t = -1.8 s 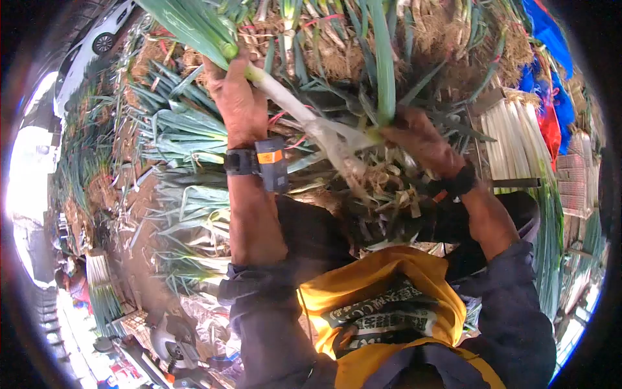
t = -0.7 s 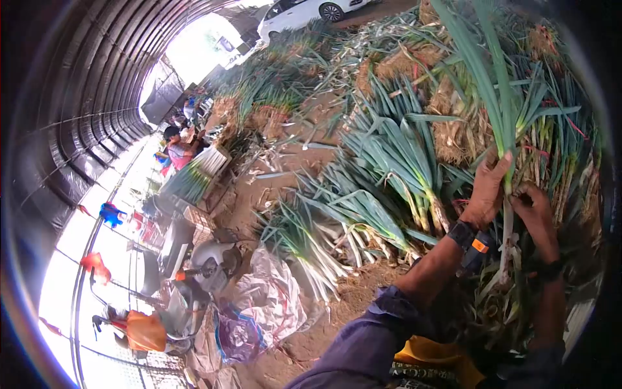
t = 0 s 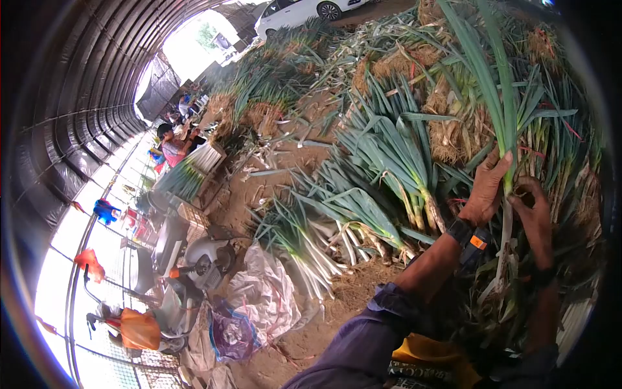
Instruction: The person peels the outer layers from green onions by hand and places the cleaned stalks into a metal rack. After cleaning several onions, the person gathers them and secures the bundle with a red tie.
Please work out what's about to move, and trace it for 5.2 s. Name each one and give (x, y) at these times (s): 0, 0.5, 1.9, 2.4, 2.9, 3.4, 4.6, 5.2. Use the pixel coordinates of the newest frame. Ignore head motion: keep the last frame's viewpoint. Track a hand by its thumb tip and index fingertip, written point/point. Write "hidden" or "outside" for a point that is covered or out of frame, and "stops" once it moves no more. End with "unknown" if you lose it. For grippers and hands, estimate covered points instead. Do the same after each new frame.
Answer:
green onion with long white stalk: (508, 187) (508, 186) (510, 186) (508, 189) (489, 176) (498, 182) (483, 176) (466, 176)
left hand: (508, 155)/(512, 143) (508, 153)/(513, 147) (511, 155)/(513, 144) (507, 153)/(512, 146) (494, 144)/(504, 147) (497, 151)/(496, 137) (470, 135)/(480, 140) (445, 138)/(449, 141)
right hand: (514, 196)/(517, 189) (513, 197)/(518, 197) (520, 195)/(522, 193) (513, 199)/(515, 195) (519, 203)/(520, 194) (505, 194)/(508, 188) (501, 236)/(500, 222) (499, 266)/(501, 251)

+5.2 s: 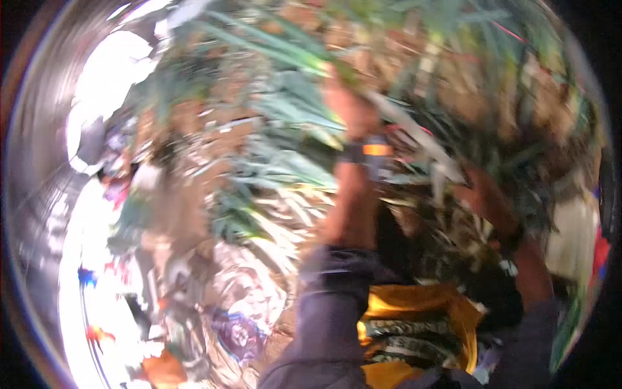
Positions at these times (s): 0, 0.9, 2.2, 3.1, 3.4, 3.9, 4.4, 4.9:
green onion with long white stalk: (374, 99) (383, 103) (372, 91) (352, 86) (350, 71) (383, 90) (386, 82) (389, 79)
left hand: (333, 67)/(342, 69) (357, 72)/(366, 75) (322, 69)/(340, 67) (322, 70)/(336, 71) (329, 62)/(334, 53) (329, 60)/(348, 56) (344, 55)/(365, 35) (340, 52)/(365, 31)
right hand: (454, 188)/(451, 170) (448, 192)/(455, 196) (452, 178)/(458, 137) (490, 169)/(490, 153) (450, 151)/(448, 145) (451, 163)/(453, 157) (467, 167)/(466, 159) (457, 176)/(455, 178)

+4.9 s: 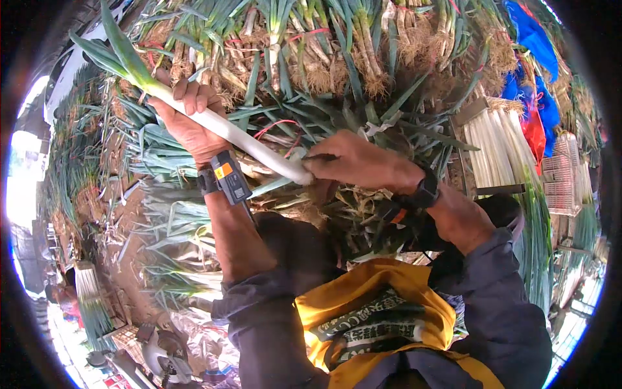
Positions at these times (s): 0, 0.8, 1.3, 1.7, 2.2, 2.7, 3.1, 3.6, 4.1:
green onion with long white stalk: (194, 111) (207, 114) (194, 109) (193, 113) (206, 120) (205, 105) (327, 67) (343, 70) (312, 92)
left hand: (148, 108)/(164, 72) (164, 107)/(177, 95) (152, 105)/(170, 87) (149, 109)/(167, 84) (154, 121)/(172, 108) (174, 111)/(186, 99) (297, 67)/(309, 65) (322, 60)/(320, 46) (264, 55)/(291, 51)
right hand: (310, 167)/(314, 167) (315, 160)/(320, 157) (315, 163)/(320, 156) (345, 142)/(346, 128) (297, 165)/(295, 154) (422, 183)/(394, 165) (371, 75)/(349, 75) (348, 92)/(341, 77) (331, 95)/(329, 74)

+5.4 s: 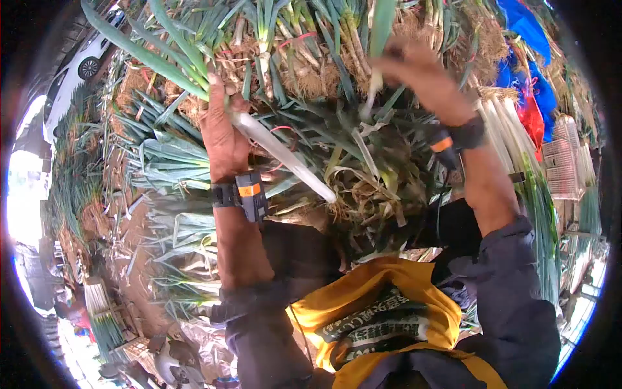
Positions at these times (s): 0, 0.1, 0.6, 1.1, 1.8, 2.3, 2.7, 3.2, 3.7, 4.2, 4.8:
green onion with long white stalk: (241, 119) (243, 116) (249, 102) (242, 105) (265, 94) (244, 107) (213, 122) (221, 109) (223, 108) (212, 122) (223, 108)
long green onion leaf: (381, 34) (353, 72) (326, 91) stops
left hand: (214, 80)/(219, 69) (202, 82)/(221, 64) (198, 86)/(222, 57) (203, 87)/(220, 66) (255, 78)/(243, 64) (220, 77)/(214, 76) (184, 99)/(174, 96) (167, 103)/(189, 89) (178, 95)/(193, 84) (156, 115)/(171, 103) (184, 92)/(193, 89)
right hand: (376, 63)/(376, 66) (365, 99)/(370, 93) (279, 140)/(280, 129) (300, 79)/(296, 77) (292, 113)/(289, 101) (371, 122)/(365, 110) (449, 63)/(439, 36) (305, 147)/(306, 136) (307, 159)/(313, 145) (438, 67)/(429, 58) (316, 151)/(316, 143)

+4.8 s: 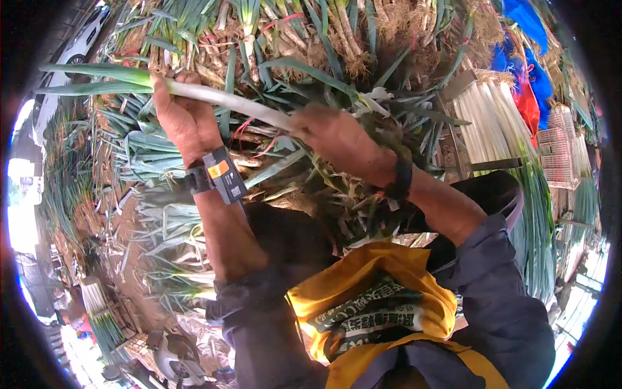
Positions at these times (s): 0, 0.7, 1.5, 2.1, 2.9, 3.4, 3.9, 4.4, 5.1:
green onion with long white stalk: (199, 92) (203, 90) (208, 87) (217, 87) (216, 93) (199, 109) (197, 105) (198, 103) (203, 99)
left hand: (158, 79)/(168, 75) (159, 74)/(169, 66) (170, 67)/(178, 61) (183, 63)/(182, 63) (188, 68)/(183, 70) (162, 90)/(157, 94) (159, 91)/(153, 93) (152, 89)/(155, 86) (147, 90)/(163, 80)
right hand: (300, 134)/(300, 124) (297, 143)/(302, 130) (292, 135)/(297, 123) (295, 133)/(300, 121) (296, 158)/(294, 146) (353, 193)/(352, 186) (293, 147)/(283, 141) (313, 122)/(311, 116) (314, 135)/(317, 130)

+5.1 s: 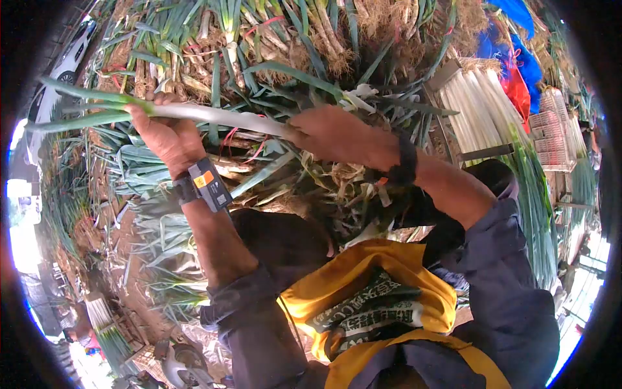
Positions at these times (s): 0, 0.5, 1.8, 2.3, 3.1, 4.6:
green onion with long white stalk: (185, 111) (186, 119) (195, 122) (184, 111) hidden (492, 157)
left hand: (131, 107)/(146, 96) (127, 117)/(143, 110) (129, 146)/(140, 130) (132, 127)/(152, 109) (339, 68)/(343, 65) (485, 104)/(480, 100)
right hand: (296, 137)/(298, 132) (297, 137)/(300, 132) (299, 121)/(289, 125) (325, 152)/(324, 135) unknown

